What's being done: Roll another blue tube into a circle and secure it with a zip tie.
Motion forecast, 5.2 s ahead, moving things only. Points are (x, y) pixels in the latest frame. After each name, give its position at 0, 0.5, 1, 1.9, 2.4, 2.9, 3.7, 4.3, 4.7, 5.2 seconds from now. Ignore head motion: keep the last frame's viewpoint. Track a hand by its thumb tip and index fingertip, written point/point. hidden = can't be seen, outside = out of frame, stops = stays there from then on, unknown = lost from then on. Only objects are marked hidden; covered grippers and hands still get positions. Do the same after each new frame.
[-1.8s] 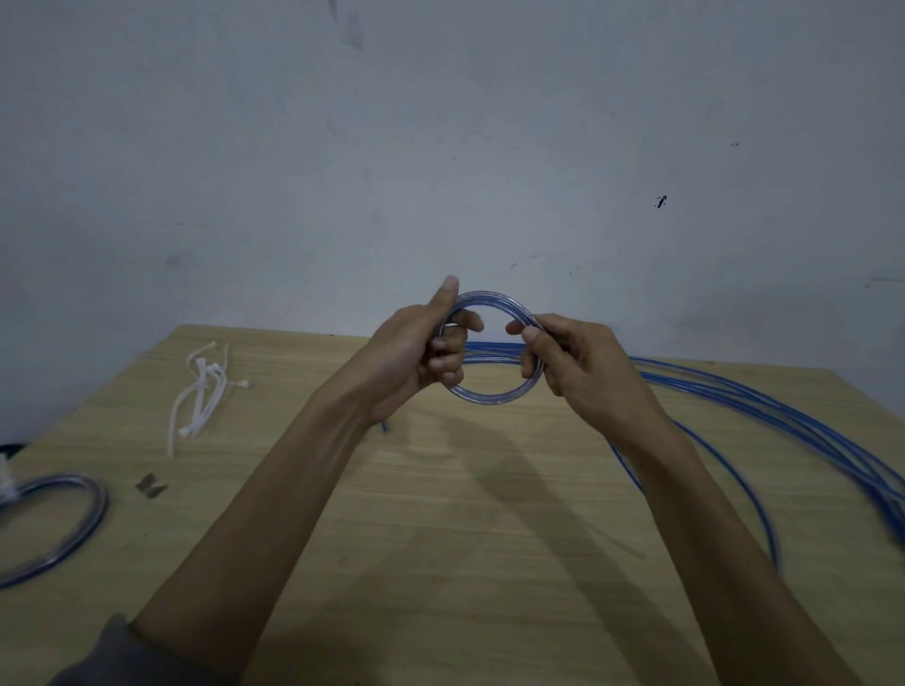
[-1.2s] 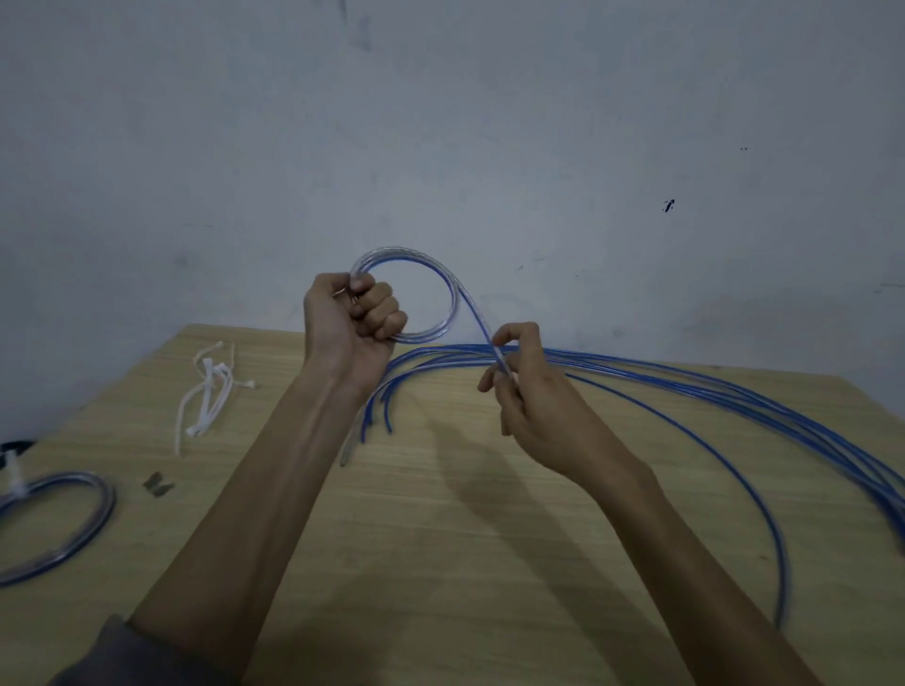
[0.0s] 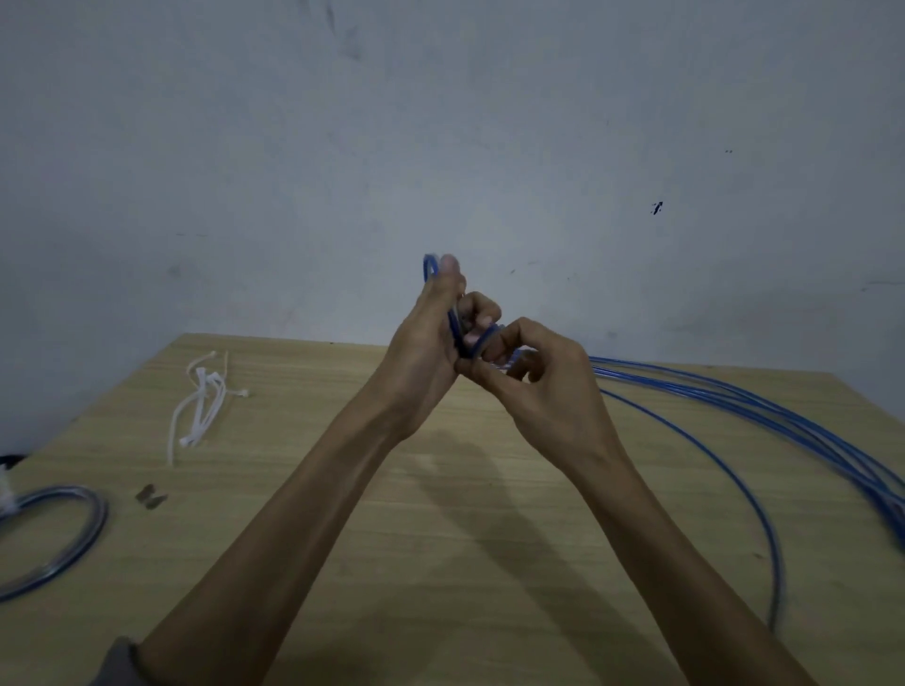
blue and clear tube coil: (455, 320) (418, 291) (430, 298) (463, 308) (464, 326) (467, 402) (480, 438) (511, 408) (519, 395) (515, 387)
left hand: (452, 256)/(466, 300) (371, 238)/(381, 276) (386, 244)/(382, 280) (425, 253)/(434, 299) (386, 244)/(418, 320) (452, 262)/(494, 361) (482, 283)/(491, 327) (500, 324)/(519, 366) (506, 325)/(498, 376) (507, 315)/(506, 366)
right hand: (462, 359)/(486, 360) (492, 384)/(454, 359) (453, 374)/(460, 367) (450, 371)/(502, 382) (447, 377)/(476, 352) (480, 340)/(482, 365) (448, 390)/(440, 382) (505, 344)/(498, 363) (524, 322)/(526, 304) (542, 316)/(531, 327)

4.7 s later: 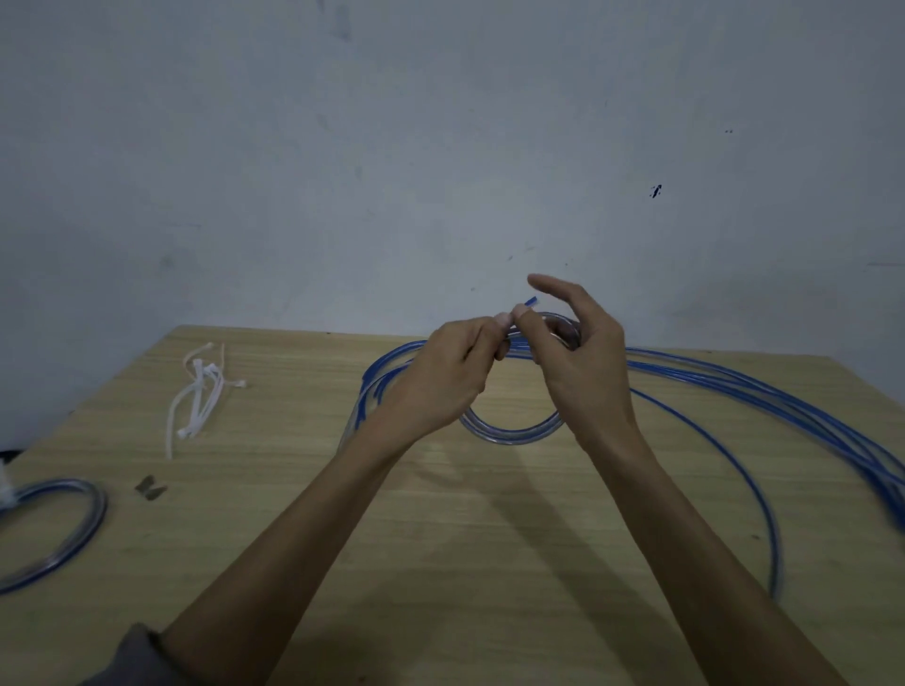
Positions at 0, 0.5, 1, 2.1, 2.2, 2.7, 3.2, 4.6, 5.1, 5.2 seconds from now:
blue and clear tube coil: (519, 380) (515, 372) (504, 386) (497, 364) (505, 354) (540, 329) (556, 317) (174, 438) (167, 444) (162, 436)
left hand: (505, 309)/(497, 362) (506, 300)/(506, 351) (508, 318)/(503, 361) (493, 296)/(500, 335) (492, 289)/(504, 330) (497, 307)/(511, 310) (522, 358)/(526, 342) (144, 388)/(152, 430) (131, 393)/(145, 428) (119, 390)/(134, 424)
right hand: (523, 307)/(525, 288) (541, 300)/(530, 311) (528, 308)/(524, 330) (513, 315)/(520, 334) (526, 305)/(528, 324) (586, 274)/(561, 291) (612, 270)/(580, 290) (162, 376)/(163, 398) (156, 382)/(149, 404) (160, 386)/(154, 404)

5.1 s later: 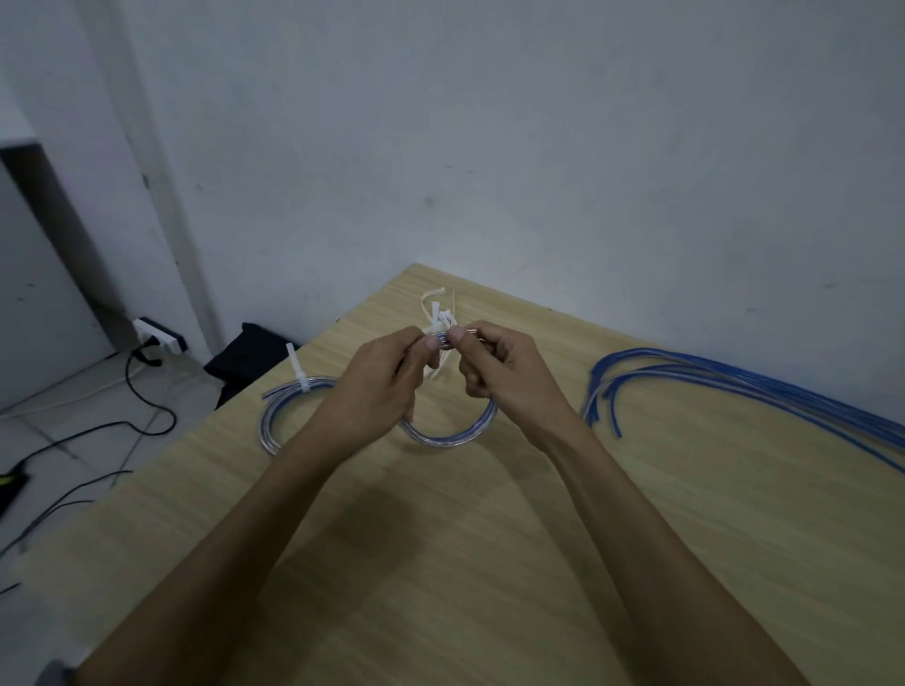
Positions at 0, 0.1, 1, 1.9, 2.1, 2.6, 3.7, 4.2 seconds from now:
blue and clear tube coil: (447, 390) (445, 381) (419, 385) (400, 378) (408, 378) (439, 370) (469, 430) (458, 457)
white zip tie: (421, 352) (421, 352) (421, 352) (442, 303) (479, 277) (477, 379) (479, 367) (485, 380)
left hand: (434, 333)/(432, 368) (427, 327)/(424, 362) (398, 336)/(392, 375) (371, 327)/(371, 366) (370, 313)/(376, 361) (389, 322)/(408, 360) (467, 364)/(482, 379) (470, 387)/(469, 378)
right hand: (454, 329)/(437, 346) (457, 334)/(440, 347) (488, 338)/(477, 350) (450, 309)/(449, 311) (493, 283)/(492, 274) (500, 387)/(508, 403) (481, 367)/(476, 363) (490, 378)/(490, 374)

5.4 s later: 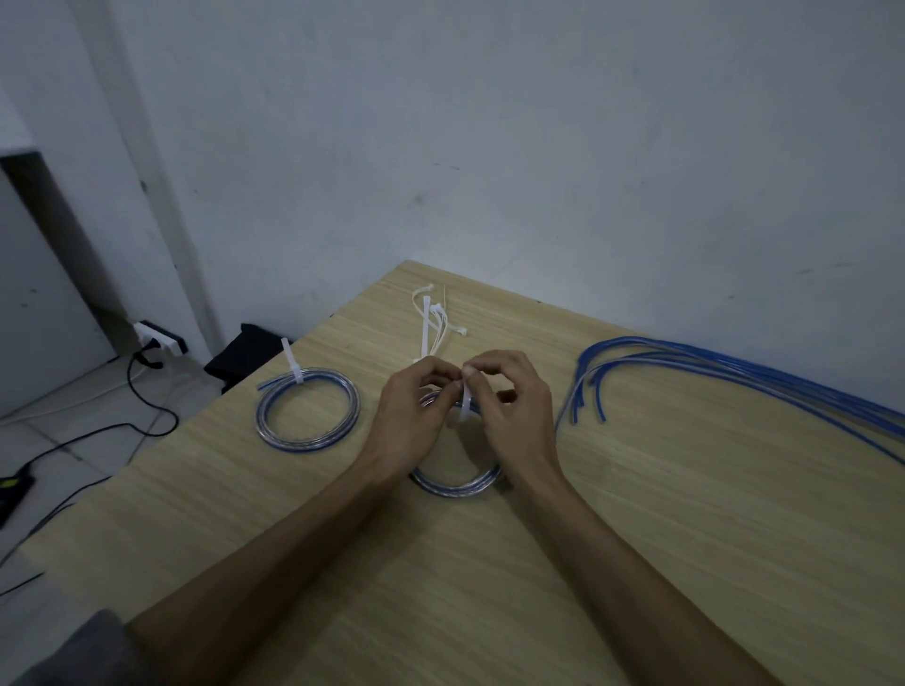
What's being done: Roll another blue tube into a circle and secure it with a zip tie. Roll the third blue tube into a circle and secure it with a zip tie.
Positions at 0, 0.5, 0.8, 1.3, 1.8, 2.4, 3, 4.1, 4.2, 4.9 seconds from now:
blue and clear tube coil: (455, 446) (462, 447) (463, 445) (464, 447) (480, 454) (471, 453) (479, 457) (222, 462) (222, 466) (204, 460)
white zip tie: (465, 397) (471, 389) (473, 389) (479, 385) (500, 386) (479, 372) (491, 362) (194, 398) (194, 400) (195, 416)
left hand: (457, 382)/(463, 382) (469, 378)/(471, 383) (465, 379)/(472, 382) (462, 380)/(476, 380) (480, 388)/(491, 390) (474, 385)/(485, 369) (487, 392)/(494, 385) (183, 409)/(196, 420) (183, 414)/(190, 418) (462, 406)/(457, 403)
right hand: (471, 370)/(465, 368) (490, 357)/(487, 364) (490, 351)/(485, 358) (484, 362)/(478, 364) (510, 349)/(505, 362) (478, 376)/(477, 377) (492, 360)/(487, 367) (218, 419)/(227, 416) (217, 425)/(232, 424) (515, 422)/(515, 424)

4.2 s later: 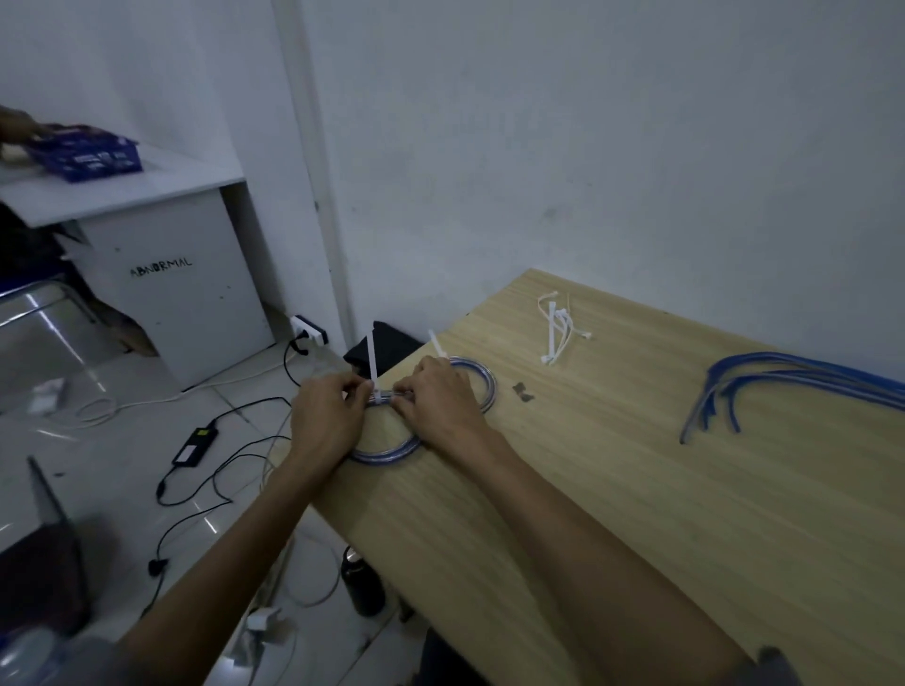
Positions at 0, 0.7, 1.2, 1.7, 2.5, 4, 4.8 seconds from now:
long blue and clear tube: (867, 400) (867, 400) (867, 400) outside outside outside outside
left hand: (367, 380)/(369, 384) (594, 397)/(588, 394) (703, 424)/(685, 420) (884, 383)/(887, 411) (872, 440)/(851, 445) outside outside
right hand: (390, 391)/(397, 393) (647, 416)/(643, 419) (826, 488)/(809, 492) (848, 450)/(849, 432) outside outside outside

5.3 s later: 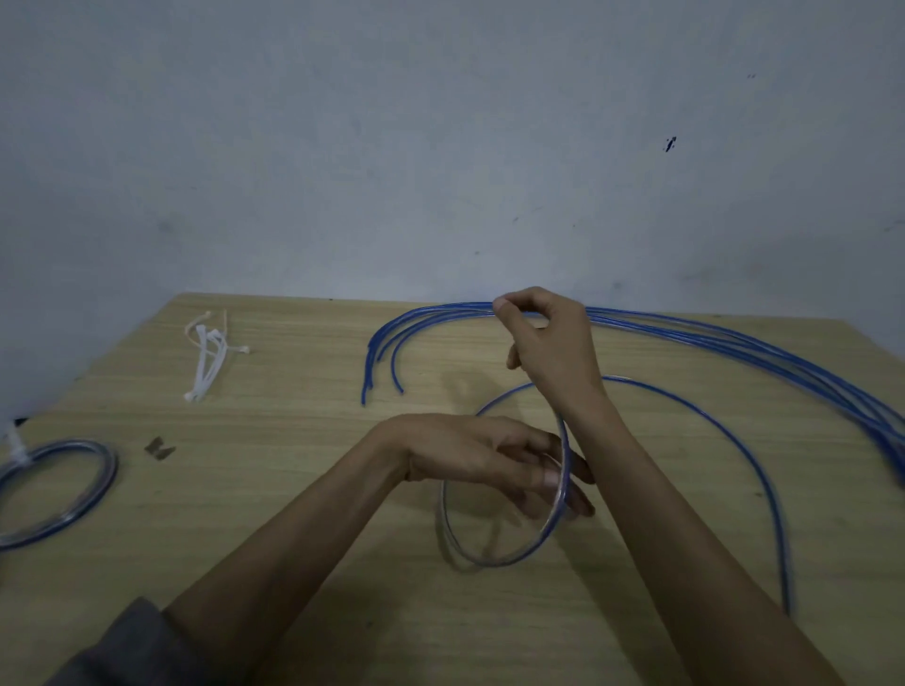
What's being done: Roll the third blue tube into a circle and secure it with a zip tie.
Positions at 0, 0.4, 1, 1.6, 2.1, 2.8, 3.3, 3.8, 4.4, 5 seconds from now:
long blue and clear tube: (474, 414) (443, 477) (453, 396) (498, 313) (529, 321) (495, 294) (489, 385) (488, 401) (427, 347) (492, 316)
left hand: (557, 478)/(586, 480) (558, 419)/(572, 448) (461, 286)/(457, 298) (354, 189)/(381, 227) (489, 388)/(510, 406) (458, 293)/(485, 318) (402, 241)/(430, 251) (413, 240)/(437, 267) (357, 207)/(340, 239) (469, 336)/(428, 377)
right hand: (501, 299)/(497, 311) (509, 277)/(507, 301) (490, 282)/(470, 307) (497, 305)/(503, 328) (516, 315)/(538, 327) (493, 300)/(506, 304) (441, 320)/(417, 364) (436, 324)/(430, 352) (427, 356)/(426, 368) (513, 308)/(510, 332)

